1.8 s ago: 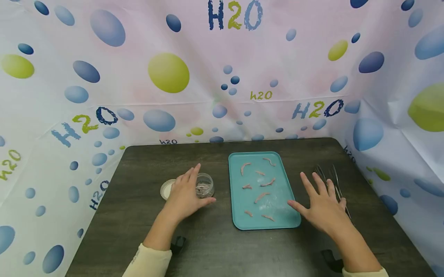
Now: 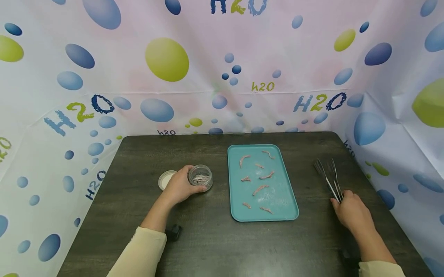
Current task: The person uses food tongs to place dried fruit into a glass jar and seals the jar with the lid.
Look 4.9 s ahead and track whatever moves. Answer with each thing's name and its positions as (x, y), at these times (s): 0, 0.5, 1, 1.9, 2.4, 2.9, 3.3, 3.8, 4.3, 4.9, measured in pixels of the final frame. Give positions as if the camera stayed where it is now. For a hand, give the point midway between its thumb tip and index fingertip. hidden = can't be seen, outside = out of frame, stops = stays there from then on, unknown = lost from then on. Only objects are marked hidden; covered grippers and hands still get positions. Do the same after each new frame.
metal food tongs: (333, 183) (336, 181) (339, 179) (330, 173) (316, 174) (304, 178) (298, 179) (292, 180) stops
right hand: (341, 198) (346, 197) (350, 194) (340, 185) (328, 185) (314, 188) (310, 188) (306, 187) stops

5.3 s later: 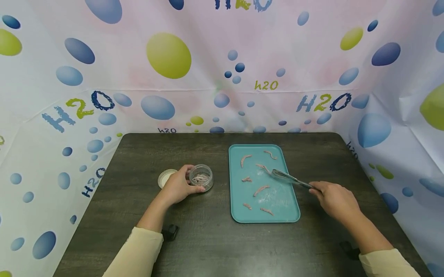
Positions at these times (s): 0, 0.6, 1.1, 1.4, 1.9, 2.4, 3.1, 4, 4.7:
metal food tongs: (294, 179) (290, 175) (281, 172) (270, 170) (256, 170) (238, 171) (224, 173) (219, 171) (227, 164)
long pink dried fruit strip: (268, 172) (264, 167) (254, 166) (244, 165) (229, 166) (211, 169) (198, 173) stops
right hand: (310, 190) (307, 185) (298, 181) (288, 177) (273, 177) (254, 177) (239, 177) (236, 176) (242, 168)

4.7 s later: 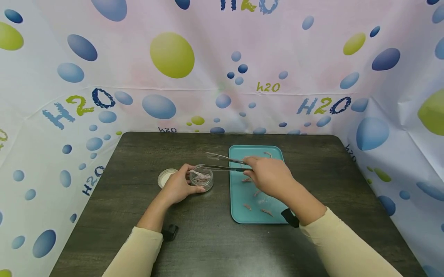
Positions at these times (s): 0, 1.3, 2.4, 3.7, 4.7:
metal food tongs: (229, 165) (270, 170) (285, 189) (286, 193) (287, 190)
right hand: (243, 169) (283, 177) (297, 198) (298, 204) (300, 201)

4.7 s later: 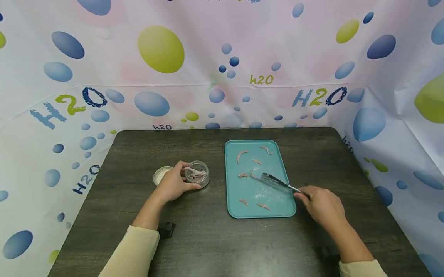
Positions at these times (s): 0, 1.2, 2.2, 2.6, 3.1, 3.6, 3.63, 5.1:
metal food tongs: (283, 184) (263, 169) (232, 166) (222, 168) (218, 169) (223, 164) (225, 164) (271, 174)
curved pink dried fruit strip: (257, 178) (239, 165) (206, 165) (199, 167) (198, 174) stops
right hand: (296, 195) (278, 179) (246, 176) (238, 178) (233, 178) (236, 172) (237, 172) (282, 183)

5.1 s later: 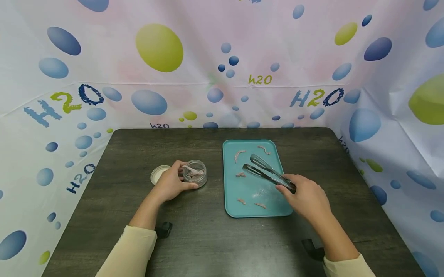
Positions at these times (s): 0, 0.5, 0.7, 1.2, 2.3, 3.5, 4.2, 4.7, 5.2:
metal food tongs: (269, 174) (279, 194) (279, 199) (283, 208) (285, 210) (285, 196) (274, 184) (260, 176) (244, 169)
short pink dried fruit strip: (261, 205) (261, 205) (261, 205) (261, 205) (260, 204) (261, 188) (249, 176) (236, 169) (219, 163)
right hand: (280, 182) (288, 202) (289, 208) (294, 217) (299, 221) (298, 208) (287, 195) (272, 187) (256, 178)

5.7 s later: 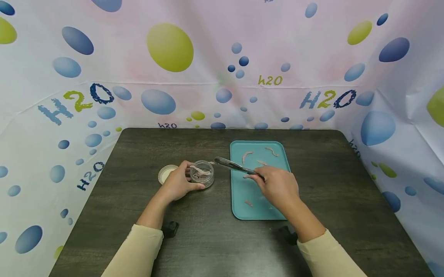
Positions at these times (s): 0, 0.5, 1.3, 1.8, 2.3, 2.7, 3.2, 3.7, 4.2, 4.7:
metal food tongs: (237, 167) (224, 170) (229, 166) (241, 164) (255, 169) (264, 173) (271, 184) (275, 200) (272, 210) (272, 211)
short pink dried fruit strip: (213, 162) (201, 166) (203, 173) stops
right hand: (250, 177) (238, 179) (241, 174) (252, 173) (265, 177) (276, 184) (284, 195) (287, 211) (284, 219) (285, 221)

